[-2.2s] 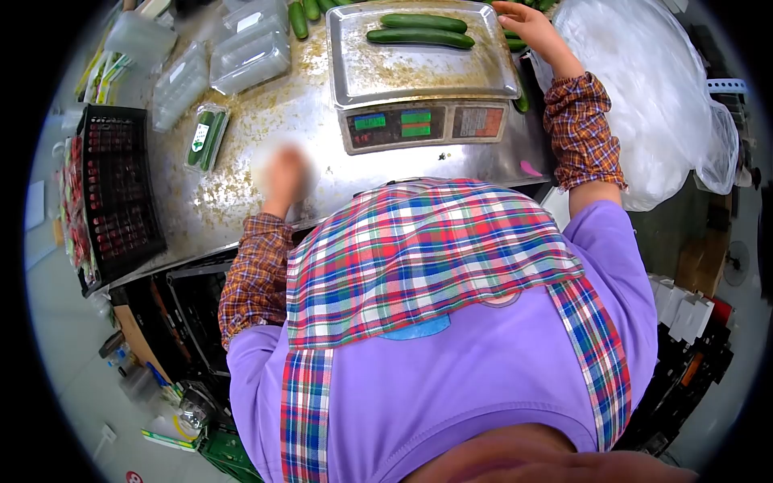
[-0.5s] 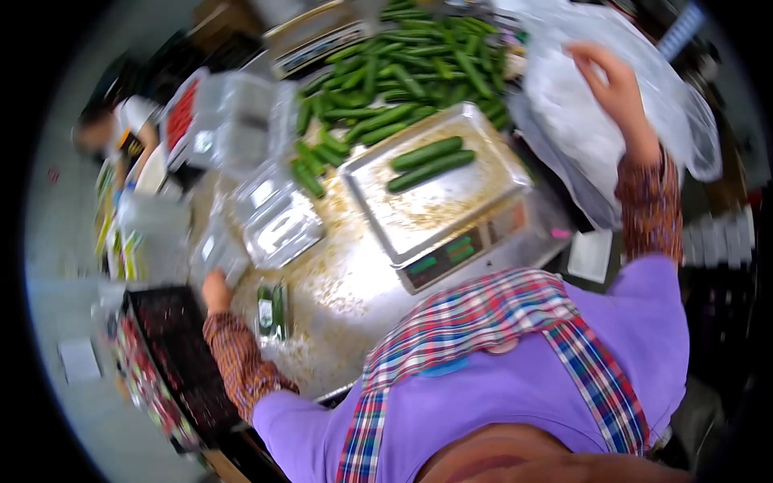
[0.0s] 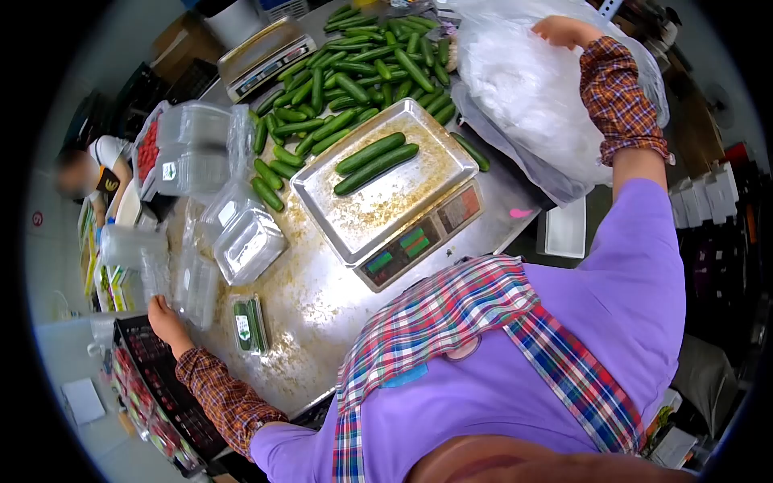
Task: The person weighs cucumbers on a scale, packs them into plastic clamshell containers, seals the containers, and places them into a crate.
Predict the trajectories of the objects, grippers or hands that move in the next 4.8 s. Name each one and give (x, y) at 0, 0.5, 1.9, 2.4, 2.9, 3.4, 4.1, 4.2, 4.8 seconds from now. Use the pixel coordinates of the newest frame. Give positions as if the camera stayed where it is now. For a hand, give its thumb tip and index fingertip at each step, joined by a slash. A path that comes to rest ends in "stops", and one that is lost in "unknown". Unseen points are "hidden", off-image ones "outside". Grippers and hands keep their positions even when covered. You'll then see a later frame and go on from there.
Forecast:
clear plastic clamshell container: (155, 268) (286, 311) (290, 322) (270, 362) (250, 426) (334, 317) (326, 303) (326, 298) (325, 296)
clear plastic clamshell container: (155, 268) (288, 313) (286, 323) (339, 264) (307, 192) (217, 229) (210, 251) stops
left hand: (163, 297)/(161, 299) (344, 330)/(340, 335) (297, 380)/(305, 382) (246, 425)/(255, 421) outside/(257, 480) (353, 360)/(346, 361) (371, 348)/(362, 341) (370, 345)/(363, 338) (360, 320)/(351, 314)
right hand: (552, 40)/(530, 29) (562, 67)/(549, 64) (293, 388)/(259, 327) (273, 270)/(264, 270) (259, 180)/(252, 181) (242, 236)/(250, 225) (482, 116)/(467, 107) (495, 112)/(482, 101) (571, 42)/(562, 35)

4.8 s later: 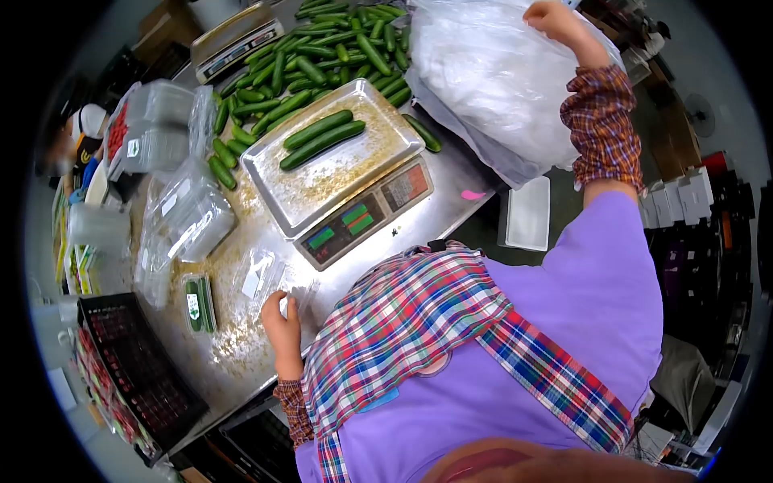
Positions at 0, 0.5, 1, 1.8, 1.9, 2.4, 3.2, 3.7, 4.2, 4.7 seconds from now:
white foam net sleeve: hidden hidden hidden (327, 278) (324, 276) (328, 306) (343, 369) (344, 390) (338, 392) (278, 348)
left hand: (293, 301)/(285, 295) (287, 304)/(280, 298) (300, 299)/(293, 290) (325, 287)/(309, 268) (331, 289)/(312, 275) (308, 300)/(308, 292) (340, 366)/(342, 359) (343, 411)/(340, 409) (298, 425)/(321, 429) (250, 377)/(249, 369)
right hand: (533, 19)/(525, 14) (544, 14)/(541, 3) (479, 20)/(478, 8) (329, 254)/(307, 246) (332, 256)/(311, 246) (349, 301)/(296, 271) (354, 371)/(352, 362) (346, 394)/(347, 395) (339, 373)/(351, 383) (287, 307)/(285, 302)

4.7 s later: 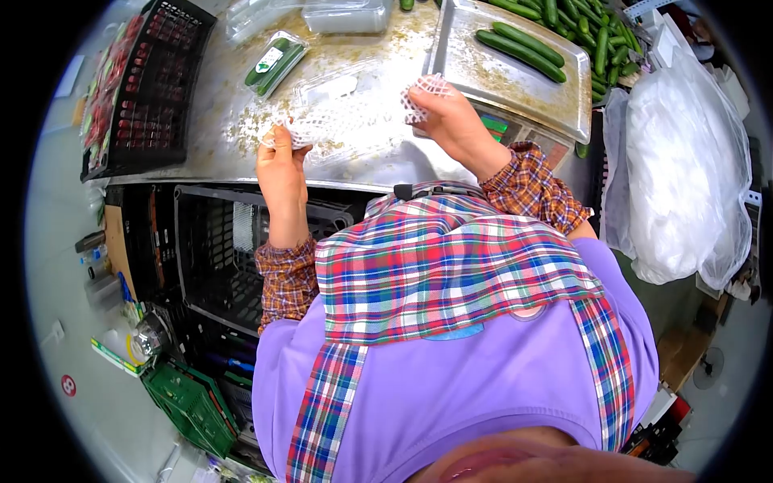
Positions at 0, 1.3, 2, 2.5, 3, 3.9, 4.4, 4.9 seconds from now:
white foam net sleeve: (353, 118) (356, 123) (347, 124) (346, 121) (363, 115) (351, 139) stops
long green cucumber: (522, 54) (522, 54) (522, 54) (522, 54) (522, 54) (483, 32) (344, 143) (357, 129)
shorter green cucumber: (528, 42) (528, 42) (528, 42) (528, 42) (528, 42) (495, 22) (338, 128) (349, 114)
left hand: (282, 126)/(287, 120) (347, 135)/(341, 128) (313, 135)/(315, 134) (314, 134)/(315, 132) (362, 117)/(360, 114) (262, 133)/(266, 133) (312, 151)/(306, 141) (319, 148)/(313, 137)
right hand: (415, 89)/(412, 87) (378, 111)/(375, 111) (387, 109)/(386, 109) (386, 106)/(385, 106) (382, 109)/(379, 109) (502, 48)/(498, 13) (365, 134)/(339, 116) (393, 120)/(389, 107)

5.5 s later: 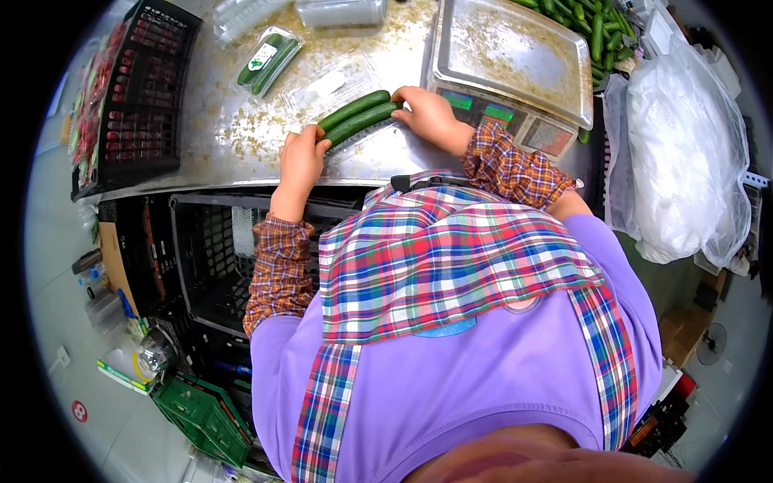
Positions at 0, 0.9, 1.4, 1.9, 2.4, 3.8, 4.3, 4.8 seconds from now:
long green cucumber: (361, 122) (358, 120) (358, 116) (355, 121) (359, 116) (338, 113) (394, 82) (409, 25)
shorter green cucumber: (353, 109) (349, 108) (348, 107) (343, 110) (343, 104) (330, 113) stops
left hand: (329, 142)/(321, 134) (332, 152)/(322, 146) (350, 149)/(330, 152) (349, 153)/(330, 164) (353, 150)/(333, 157) (332, 141)/(327, 136) (407, 83)/(423, 107) (430, 5)/(442, 31)
right hand: (397, 114)/(397, 100) (384, 94)/(390, 86) (378, 86)/(386, 77) (382, 95)/(385, 83) (385, 96)/(385, 85) (384, 100)/(385, 79) (424, 70)/(408, 70) outside

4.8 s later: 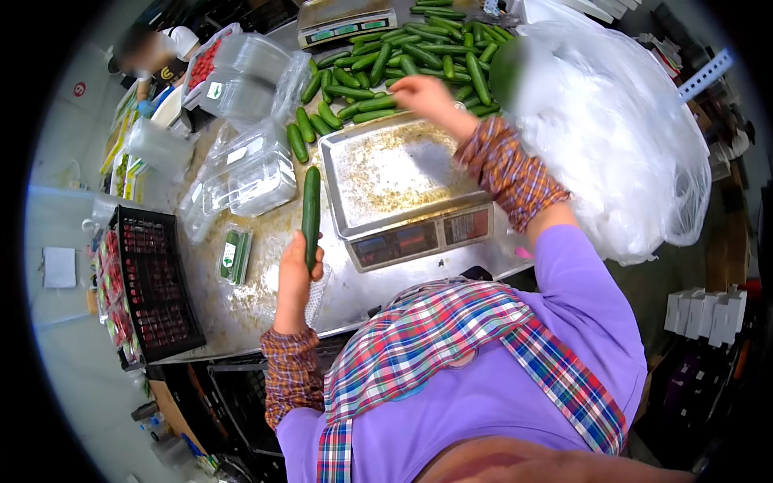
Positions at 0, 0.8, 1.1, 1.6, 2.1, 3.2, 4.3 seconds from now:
long green cucumber: (312, 217) (319, 92) (321, 94) (321, 94) (321, 94) (315, 90) (316, 152)
green cucumber: hidden hidden (455, 34) (355, 143) (290, 197) (414, 141) (414, 141)
left hand: (297, 231)/(320, 236) (298, 95)/(304, 97) (305, 113)/(308, 114) (321, 117)/(322, 115) (243, 178)/(261, 177) (321, 80)/(321, 88) (309, 147)/(327, 151)
right hand: (397, 99)/(394, 93) (456, 50)/(452, 37) (454, 37)/(459, 30) (362, 123)/(354, 141) (421, 258)/(418, 266) (501, 230)/(510, 241) (483, 244)/(494, 250)

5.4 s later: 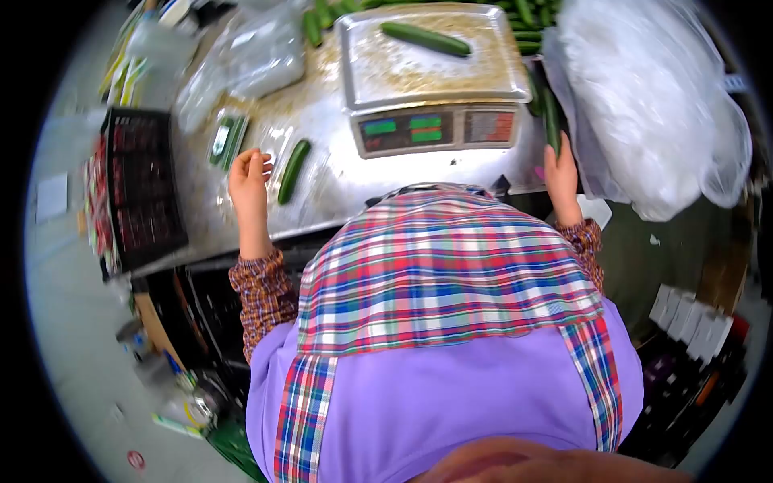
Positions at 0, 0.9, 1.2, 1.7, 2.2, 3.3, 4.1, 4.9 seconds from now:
long green cucumber: (552, 120) (557, 133) (552, 115) hidden hidden (541, 100) hidden hidden
shorter green cucumber: (292, 170) (297, 164) (299, 161) (304, 153) (307, 141) (417, 55) (417, 55) (397, 19)
green cucumber: (425, 39) (425, 39) (425, 39) (435, 39) (437, 42) (434, 43) (434, 43) (403, 22)
left hand: (261, 151)/(263, 148) (296, 187)/(285, 173) (296, 183)/(285, 172) (282, 164)/(271, 162) (304, 162)/(292, 161) (271, 84)/(256, 74) (249, 143)/(244, 140) (293, 106)/(294, 99)
right hand: (551, 148)/(563, 132) (551, 158)/(565, 139) (544, 113)/(546, 100) (451, 50)/(451, 35) (457, 59)/(459, 43) (511, 44)/(514, 36) (471, 21)/(472, 19) (412, 21)/(422, 7)

